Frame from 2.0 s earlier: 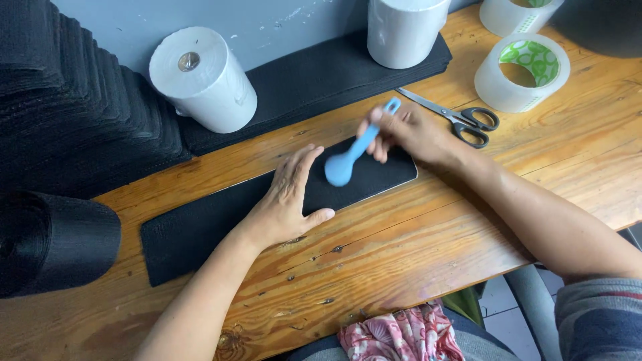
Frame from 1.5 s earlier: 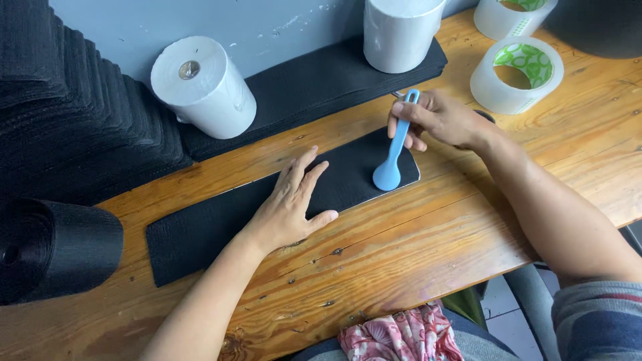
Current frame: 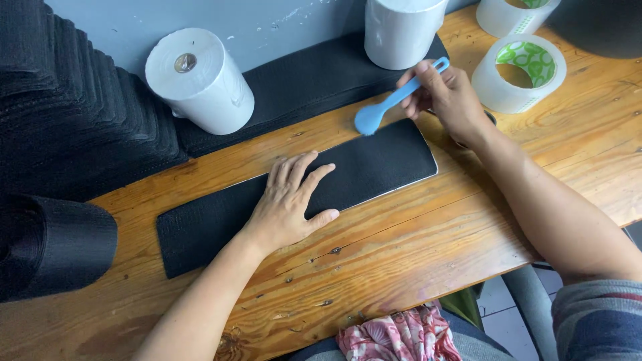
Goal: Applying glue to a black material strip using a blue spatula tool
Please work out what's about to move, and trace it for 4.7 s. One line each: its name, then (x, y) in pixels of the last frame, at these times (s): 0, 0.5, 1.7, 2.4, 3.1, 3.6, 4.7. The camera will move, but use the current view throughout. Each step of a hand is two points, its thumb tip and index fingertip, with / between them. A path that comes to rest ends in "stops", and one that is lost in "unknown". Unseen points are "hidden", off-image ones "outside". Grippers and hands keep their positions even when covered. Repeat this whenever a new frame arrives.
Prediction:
blue plastic brush: (395, 99) (379, 128) (433, 91) (374, 166) (380, 117) (368, 141) (371, 171)
black fabric strip with white edge: (297, 195) (297, 194) (298, 196) (298, 196) (306, 191) (310, 191) (283, 194)
left hand: (337, 211)/(331, 167) (336, 215)/(327, 165) (337, 212)/(327, 161) (337, 215)/(334, 171) (331, 214)/(330, 171) (329, 211)/(322, 167) (320, 210)/(320, 161)
right hand: (420, 62)/(400, 88) (393, 88)/(382, 113) (448, 46)/(435, 79) (368, 135)/(370, 160) (399, 81)/(383, 103) (379, 101)/(370, 127) (366, 138)/(367, 163)

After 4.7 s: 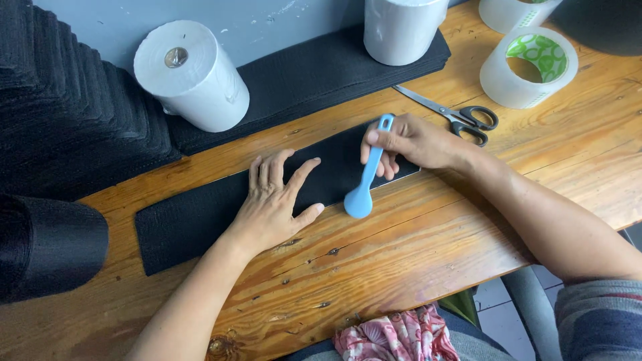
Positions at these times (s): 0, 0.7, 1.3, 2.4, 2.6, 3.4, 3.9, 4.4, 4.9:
blue plastic brush: (369, 170) (385, 119) (401, 147) (421, 94) (418, 95) (419, 136) (402, 142) (378, 150) (377, 117)
left hand: (316, 209)/(317, 160) (326, 209)/(320, 162) (328, 212)/(330, 167) (329, 212)/(330, 167) (329, 212)/(330, 167) (329, 212)/(330, 167) (326, 211)/(330, 168) (326, 205)/(331, 161) (331, 205)/(330, 160)
right hand: (364, 136)/(365, 162) (401, 78)/(387, 106) (394, 109)/(394, 143) (441, 47)/(422, 80) (436, 49)/(419, 83) (410, 93)/(410, 129) (394, 97)/(398, 137) (374, 102)/(374, 141) (404, 80)/(383, 108)

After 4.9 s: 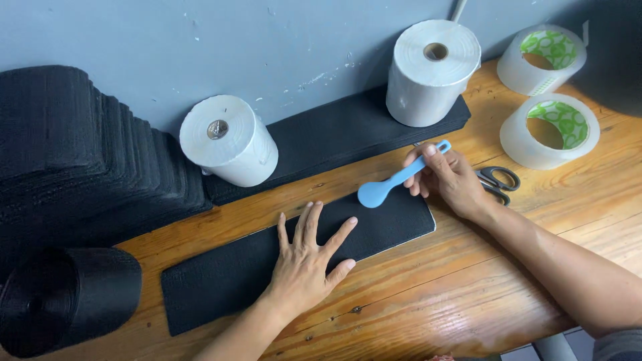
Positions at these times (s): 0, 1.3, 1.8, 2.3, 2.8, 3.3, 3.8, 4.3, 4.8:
blue plastic brush: (399, 178) (381, 173) (462, 169) (456, 180) (443, 155) (481, 189) (399, 205) (403, 223) (407, 223)
right hand: (426, 146)/(405, 169) (399, 165)/(385, 167) (476, 136)/(460, 155) (441, 154)/(453, 187) (453, 136)/(445, 151) (481, 145)/(474, 172) (410, 181)/(398, 195) (407, 200)/(404, 215) (411, 198)/(406, 213)

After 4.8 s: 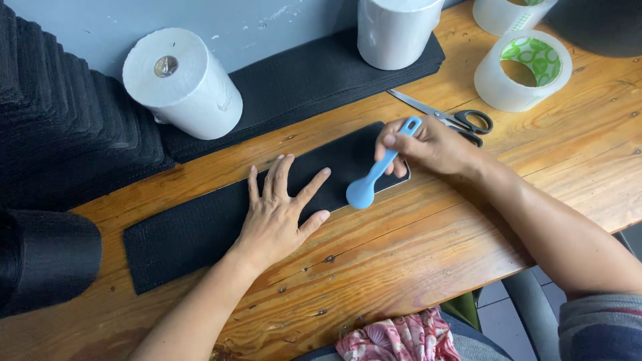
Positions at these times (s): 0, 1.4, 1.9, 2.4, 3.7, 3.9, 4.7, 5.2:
blue plastic brush: (379, 167) (412, 106) (414, 148) (418, 120) (404, 120) (404, 122) (371, 137) (401, 164)
right hand: (383, 140)/(379, 158) (433, 70)/(415, 93) (413, 108)/(407, 137) (435, 79)/(421, 108) (419, 89)/(404, 111) (420, 92)/(406, 112) (385, 121)/(372, 135) (398, 133)/(394, 155)

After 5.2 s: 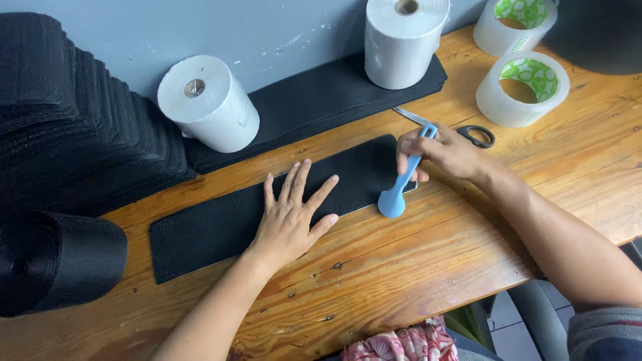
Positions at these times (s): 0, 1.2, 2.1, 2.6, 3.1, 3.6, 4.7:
blue plastic brush: (405, 175) (443, 156) (435, 158) (421, 126) (391, 139) (374, 185) (385, 200)
left hand: (335, 217)/(336, 178) (334, 218)/(335, 177) (334, 218)/(335, 178) (335, 218)/(334, 178) (339, 215)/(337, 175) (322, 222)/(314, 177) (321, 223)/(311, 177)
right hand: (402, 146)/(399, 167) (436, 125)/(437, 153) (431, 128)/(428, 152) (438, 101)/(421, 118) (402, 120)/(389, 136) (370, 161)/(369, 184) (369, 174)/(377, 202)

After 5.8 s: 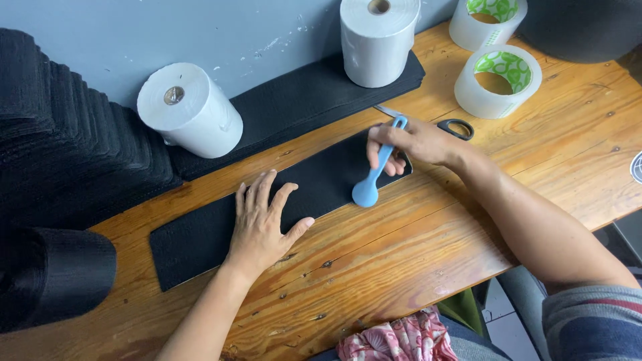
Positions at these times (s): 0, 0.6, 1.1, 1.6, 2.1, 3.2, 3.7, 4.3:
blue plastic brush: (378, 165) (376, 126) (449, 117) (480, 121) (422, 122) (386, 130) (376, 133) (376, 153)
black fabric strip with white edge: (281, 206) (293, 199) (293, 199) (293, 199) (301, 196) stops
black-handled scissors: (427, 128) (427, 128) (427, 128) (425, 129) (467, 124) stops
left hand: (312, 220)/(294, 185) (306, 225)/(303, 184) (307, 224)/(299, 183) (307, 225)/(298, 183) (312, 223)/(302, 182) (308, 225)/(307, 185) stops
right hand: (370, 131)/(371, 165) (388, 95)/(372, 123) (437, 85)/(449, 118) (420, 130)/(438, 115) (427, 99)/(413, 119) (391, 93)/(379, 125) (381, 103)/(368, 129) (370, 118)/(371, 153)

